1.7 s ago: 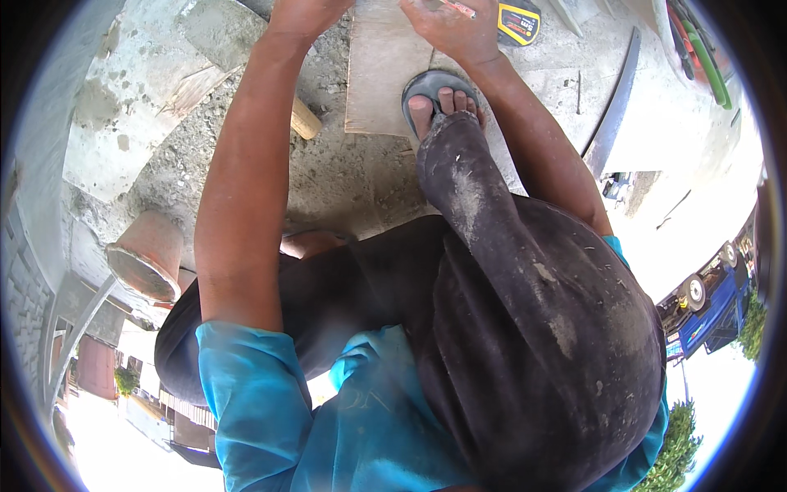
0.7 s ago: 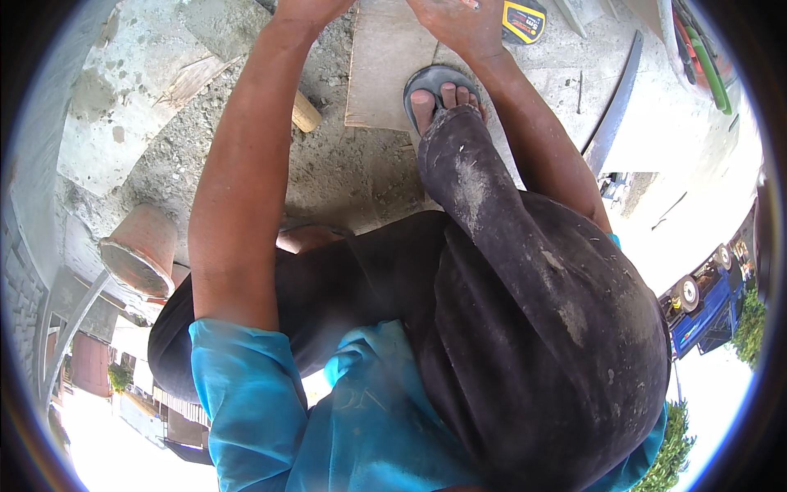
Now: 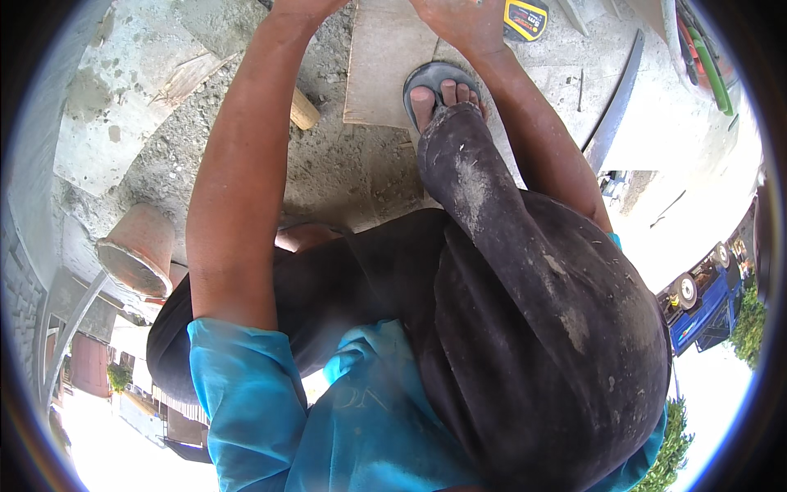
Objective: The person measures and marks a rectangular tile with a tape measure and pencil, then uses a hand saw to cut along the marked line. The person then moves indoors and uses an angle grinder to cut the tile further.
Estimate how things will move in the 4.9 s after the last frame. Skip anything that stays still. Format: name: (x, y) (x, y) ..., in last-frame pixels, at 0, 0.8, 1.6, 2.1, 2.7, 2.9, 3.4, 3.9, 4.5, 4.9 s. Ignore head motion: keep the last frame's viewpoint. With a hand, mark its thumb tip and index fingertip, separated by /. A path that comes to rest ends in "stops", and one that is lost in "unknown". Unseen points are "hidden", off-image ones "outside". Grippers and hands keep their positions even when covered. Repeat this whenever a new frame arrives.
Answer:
yellow and black tape measure: (525, 18) (525, 18) (495, 12) (491, 19) (508, 20) (516, 21) stops
red pencil: hidden hidden (501, 26) (497, 32) (499, 46) (454, 22) (462, 10) (468, 10) hidden hidden
right hand: outside outside (480, 2)/outside (479, 7)/outside (470, 10)/outside outside outside stops

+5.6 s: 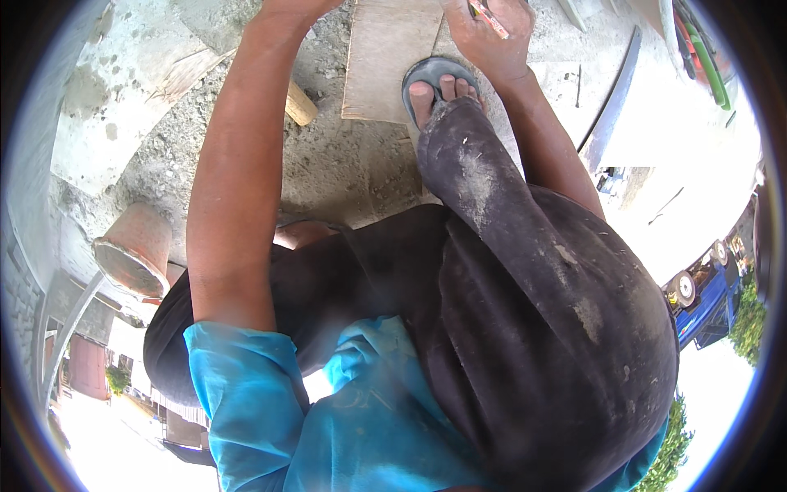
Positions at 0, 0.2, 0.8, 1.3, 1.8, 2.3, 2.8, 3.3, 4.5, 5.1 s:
yellow and black tape measure: (475, 9) (459, 8) (463, 6) (462, 32) (455, 44) (452, 44) (453, 43) (453, 43) (521, 65) (579, 79)
red pencil: (489, 18) (497, 17) (471, 9) (514, 11) outside hidden hidden hidden (536, 61) (598, 83)
left hand: outside outside outside outside (417, 46)/(418, 41) (416, 45)/(417, 40) unknown
right hand: outside outside outside outside outside outside outside outside (492, 71)/(522, 35) (556, 80)/(593, 56)

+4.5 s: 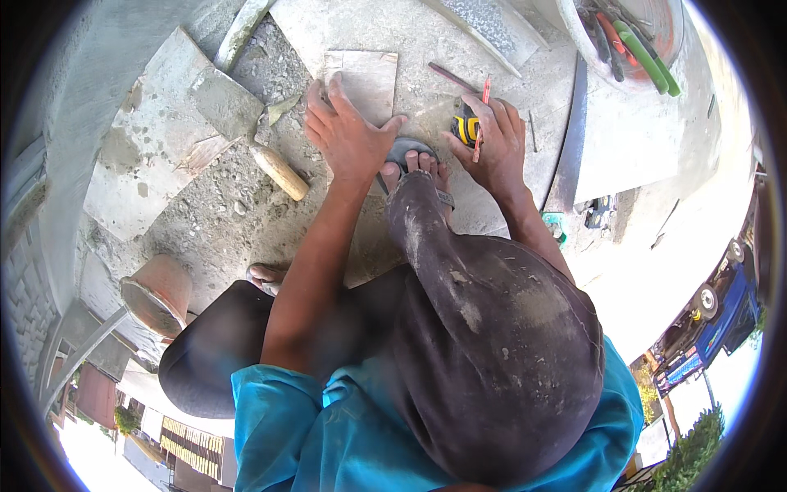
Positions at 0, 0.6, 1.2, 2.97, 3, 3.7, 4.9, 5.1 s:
beige rectangular tile: (362, 89) (359, 68) (341, 70) (336, 78) stops
yellow and black tape measure: (467, 127) (526, 125) (489, 110) (243, 122) (244, 122) (254, 110) stops
red pencil: (482, 119) (542, 124) (523, 109) (380, 27) (380, 29) (375, 24) hidden hidden
left hand: (395, 116)/(336, 75) (379, 95)/(427, 85) (375, 130)/(413, 85) (268, 65)/(267, 79) (269, 64)/(268, 79) (273, 55)/(278, 64) (279, 54)/(280, 66) (281, 51)/(279, 65)
right hand: (447, 137)/(465, 99) (505, 132)/(531, 100) (471, 129)/(499, 83) (349, 8)/(354, 1) (348, 9)/(352, 1) outside (329, 5)/(335, 1) (329, 5)/outside

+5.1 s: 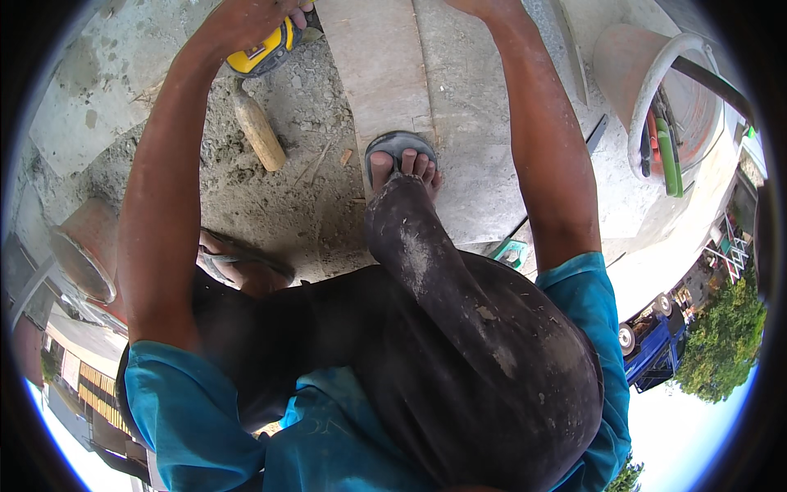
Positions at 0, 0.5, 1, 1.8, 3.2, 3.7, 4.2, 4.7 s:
beige rectangular tile: (376, 44) (376, 44) (376, 44) (383, 37) outside outside outside outside
yellow and black tape measure: (263, 49) (274, 72) (272, 79) (527, 167) stops
red pencil: hidden hidden hidden (549, 181) (591, 254) (438, 73) (444, 92) (445, 94)
hand saw with green handle: (595, 138) (595, 138) (595, 138) (595, 138) (641, 191) (280, 16) (296, 42) (290, 31)
left hand: outside/(303, 4) (323, 23)/(314, 40) (328, 26)/(313, 48) (391, 37)/outside outside outside outside outside
right hand: outside outside outside (518, 167)/(547, 153) (584, 243)/(600, 219) (396, 78)/(414, 60) (406, 95)/(428, 77) (417, 85)/(427, 83)

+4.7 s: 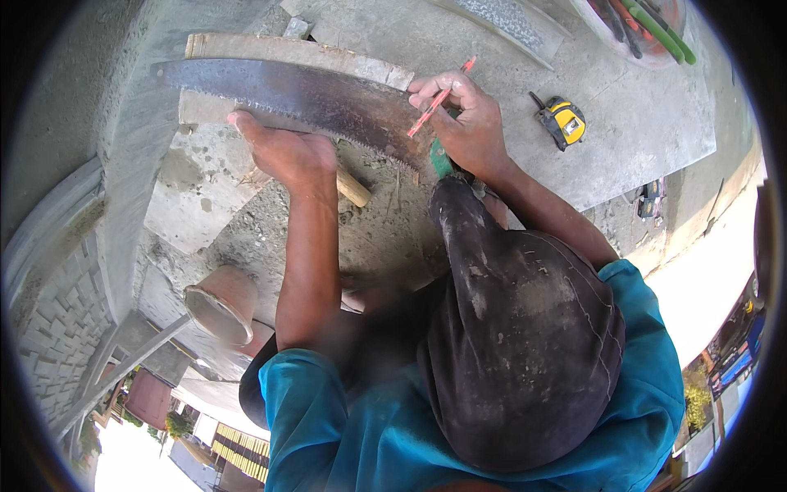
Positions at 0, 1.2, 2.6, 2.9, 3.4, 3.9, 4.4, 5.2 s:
beige rectangular tile: (293, 68) (289, 72) (297, 65) (297, 66) (300, 65) (331, 65) (344, 64) (356, 58)
red pencil: (441, 97) (450, 98) (443, 99) (440, 100) (442, 98) (464, 105) (468, 112) (419, 44)
hand saw with green handle: (326, 105) (319, 96) (319, 98) (323, 100) (327, 98) (365, 108) (376, 112) (388, 109)
left hand: (232, 115)/(253, 86) (242, 113)/(255, 106) (262, 84)/(256, 90) (263, 81)/(260, 88) (269, 81)/(257, 82) (288, 62)/(283, 66) (296, 60)/(292, 60) (318, 56)/(311, 56)
right hand: (419, 101)/(425, 97) (430, 100)/(431, 96) (425, 102)/(427, 97) (423, 105)/(426, 98) (428, 93)/(429, 88) (430, 102)/(431, 95) (437, 108)/(442, 106) (392, 55)/(400, 58)

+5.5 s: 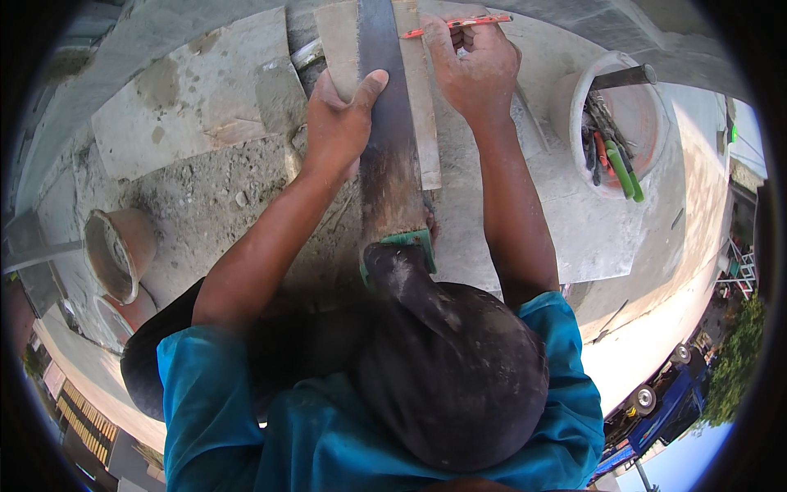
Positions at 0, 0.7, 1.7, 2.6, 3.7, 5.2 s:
beige rectangular tile: (393, 89) (390, 81) (321, 43) (312, 61) (305, 54) hidden
red pencil: (457, 25) (448, 33) (434, 147) (499, 199) (502, 173) hidden
hand saw with green handle: (389, 141) (385, 137) (345, 96) (433, 143) stops
left hand: (382, 72)/(365, 66) (374, 63)/(360, 55) (301, 21)/(284, 16) (265, 31)/(282, 36) (265, 43)/(279, 46) unknown
right hand: (429, 22)/(436, 27) (419, 24)/(427, 23) (396, 154)/(417, 146) (480, 196)/(489, 200) (490, 162)/(486, 152) unknown

